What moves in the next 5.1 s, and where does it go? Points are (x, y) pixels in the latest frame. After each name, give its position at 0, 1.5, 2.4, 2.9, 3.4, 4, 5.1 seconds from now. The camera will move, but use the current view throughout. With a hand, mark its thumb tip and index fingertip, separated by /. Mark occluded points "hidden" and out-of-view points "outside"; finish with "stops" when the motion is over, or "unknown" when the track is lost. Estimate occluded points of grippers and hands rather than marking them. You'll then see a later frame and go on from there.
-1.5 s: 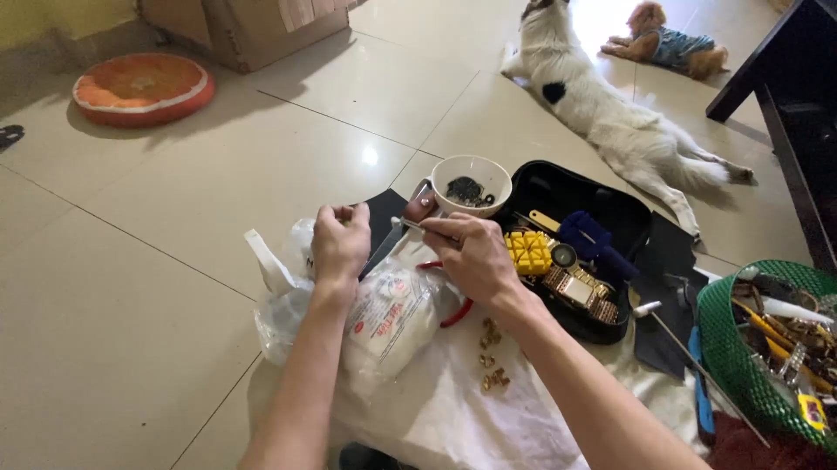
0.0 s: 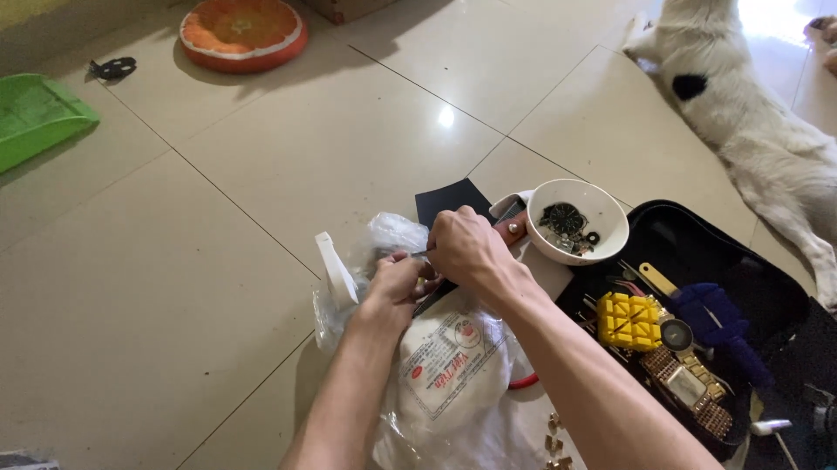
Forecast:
metal tweezers with cotton wad: (424, 253) (446, 248) (485, 261) (523, 311) (544, 330) (540, 333) (573, 361)
green bottle cap: (420, 281) (402, 269) (399, 234) hidden hidden hidden hidden
left hand: (428, 274)/(404, 255) (401, 254)/(404, 243) (415, 234)/(410, 233) (404, 223)/(380, 212) (400, 229)/(364, 217) (407, 228)/(373, 221) (400, 227)/(388, 218)
right hand: (439, 254)/(433, 258) (449, 254)/(443, 252) (487, 275)/(486, 267) (527, 324)/(525, 311) (552, 347)/(550, 336) (544, 346)/(539, 335) (576, 378)/(575, 364)

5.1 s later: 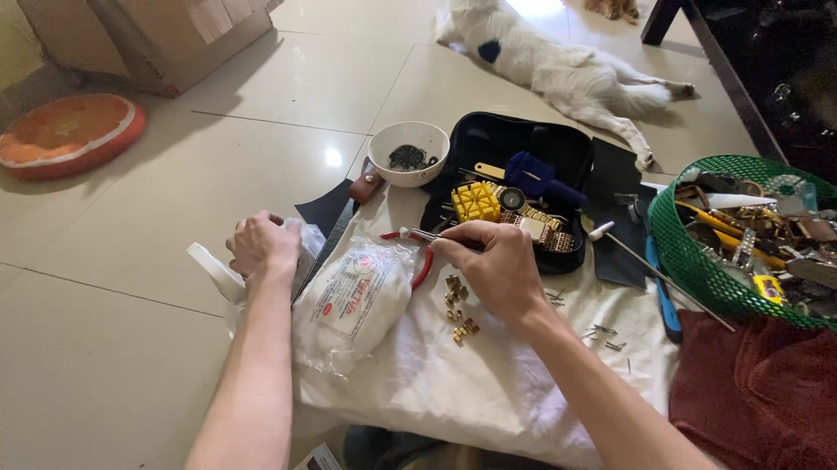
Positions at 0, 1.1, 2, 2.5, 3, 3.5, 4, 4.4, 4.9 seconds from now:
metal tweezers with cotton wad: (432, 236) (435, 249) (434, 251) (434, 250) (436, 247) (435, 248) (437, 247) (475, 251) (605, 296)
left hand: (292, 226)/(280, 224) (288, 235)/(267, 225) (285, 236)/(265, 226) (298, 232)/(277, 228) (299, 228)/(278, 227) (297, 231)/(275, 225) (296, 224)/(280, 209) (370, 193)/(372, 185) (485, 234)/(492, 222)
right hand: (438, 246)/(435, 239) (439, 262)/(438, 254) (441, 263)/(438, 255) (444, 264)/(438, 254) (444, 263)/(440, 252) (443, 262)/(440, 254) (444, 260)/(440, 252) (480, 258)/(473, 251) (608, 305)/(605, 297)

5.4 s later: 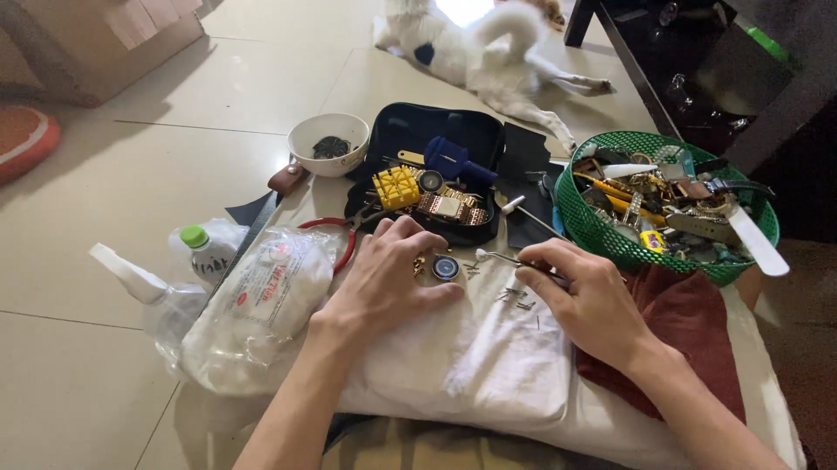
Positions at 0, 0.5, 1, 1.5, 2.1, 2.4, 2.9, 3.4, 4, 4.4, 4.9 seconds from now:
metal tweezers with cotton wad: (518, 262) (519, 260) (546, 243) (532, 250) (528, 251) (527, 254) (530, 256) (533, 256) (540, 244) (535, 248) (532, 249)
round gold watch case with blue dial: (445, 268) (456, 259) (480, 240) (484, 242) (494, 253) (490, 247) (489, 246) (485, 236) (485, 228) (483, 232) (485, 238)
left hand: (458, 291)/(446, 248) (469, 283)/(458, 250) (490, 267)/(483, 231) (486, 267)/(484, 228) (494, 274)/(491, 240) (495, 268)/(489, 239) (495, 266)/(489, 236) (488, 259)/(482, 229) (489, 249)/(482, 215) (490, 261)/(487, 220) (494, 259)/(495, 224)
right hand: (522, 275)/(514, 264) (522, 270)/(511, 260) (546, 251)/(544, 243) (532, 262)/(526, 252) (533, 264)/(521, 251) (531, 266)/(520, 252) (528, 266)/(516, 252) (533, 267)/(521, 251) (539, 254)/(534, 241) (536, 259)/(529, 246) (533, 258)/(528, 245)

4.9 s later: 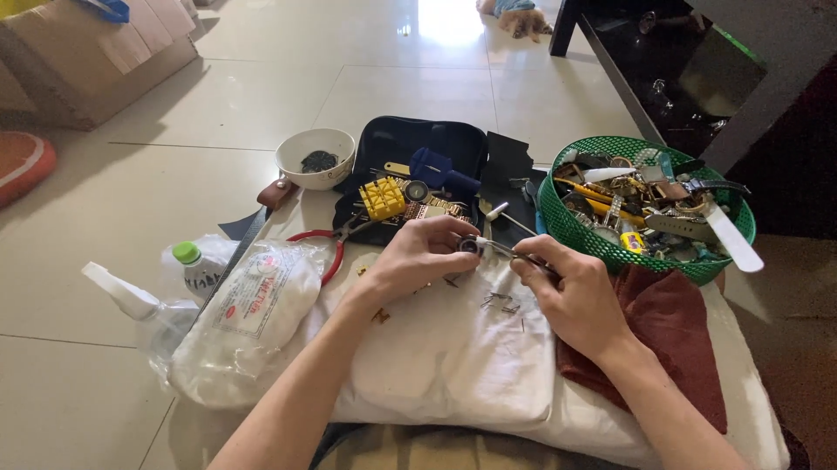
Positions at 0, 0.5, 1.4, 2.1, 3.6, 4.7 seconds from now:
left hand: (479, 267)/(480, 233) (477, 258)/(469, 219) (475, 270)/(470, 207) (474, 266)/(484, 236) (476, 266)/(476, 246) (477, 264)/(481, 247)

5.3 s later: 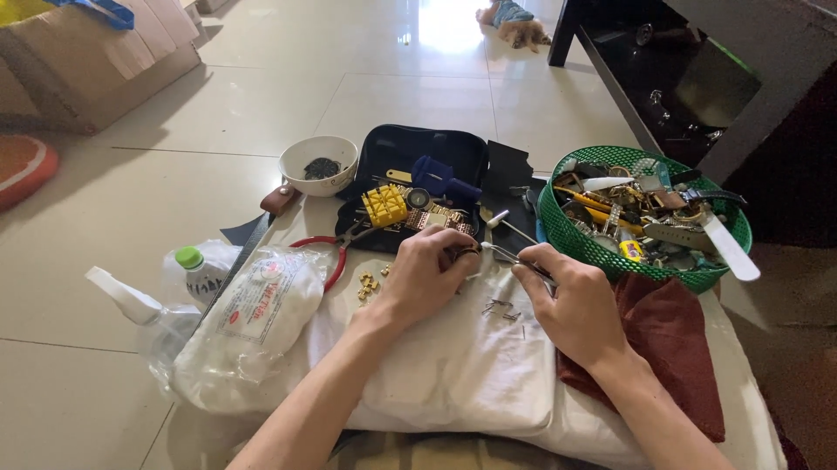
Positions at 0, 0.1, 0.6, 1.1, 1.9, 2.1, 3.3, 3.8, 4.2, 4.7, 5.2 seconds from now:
metal tweezers with cotton wad: (518, 262) (518, 263) (517, 264) (515, 261) (513, 266) (513, 263) (518, 268) (514, 282) (510, 280) (502, 280) (499, 276)
round gold watch case with blue dial: (471, 251) (470, 251) (475, 256) (476, 257) (478, 266) (479, 273) (465, 282) stops
left hand: (475, 259)/(474, 243) (476, 262)/(477, 246) (476, 270)/(476, 252) (480, 277)/(479, 255) (478, 285)/(479, 250) (480, 293)/(482, 251) (481, 314)/(456, 284) (466, 309)/(460, 278) (470, 298)/(465, 268) (467, 297)/(466, 267) (471, 285)/(470, 270)
right hand: (518, 266)/(517, 256) (516, 268)/(518, 258) (520, 270)/(517, 260) (517, 271)/(513, 259) (517, 272)/(508, 263) (517, 272)/(510, 263) (525, 278)/(518, 271) (519, 290)/(512, 284) (518, 288)/(511, 284) (506, 289)/(504, 288) (504, 287)/(498, 282)

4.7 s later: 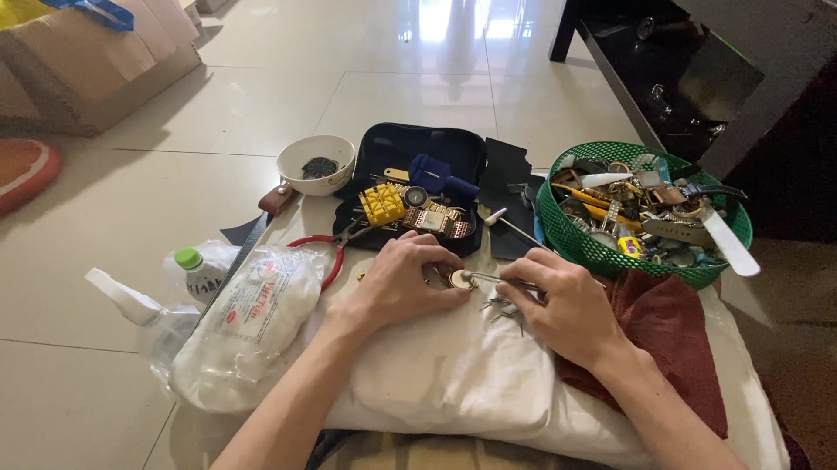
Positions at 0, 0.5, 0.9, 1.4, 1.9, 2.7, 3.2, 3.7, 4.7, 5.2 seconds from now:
left hand: (464, 297)/(463, 266) (467, 285)/(466, 269) (459, 275)/(465, 266) (468, 298)/(467, 262) (461, 281)/(465, 271) (461, 293)/(463, 276) (465, 303)/(464, 259) (463, 299)/(465, 265) (466, 295)/(466, 267) (459, 296)/(460, 253)

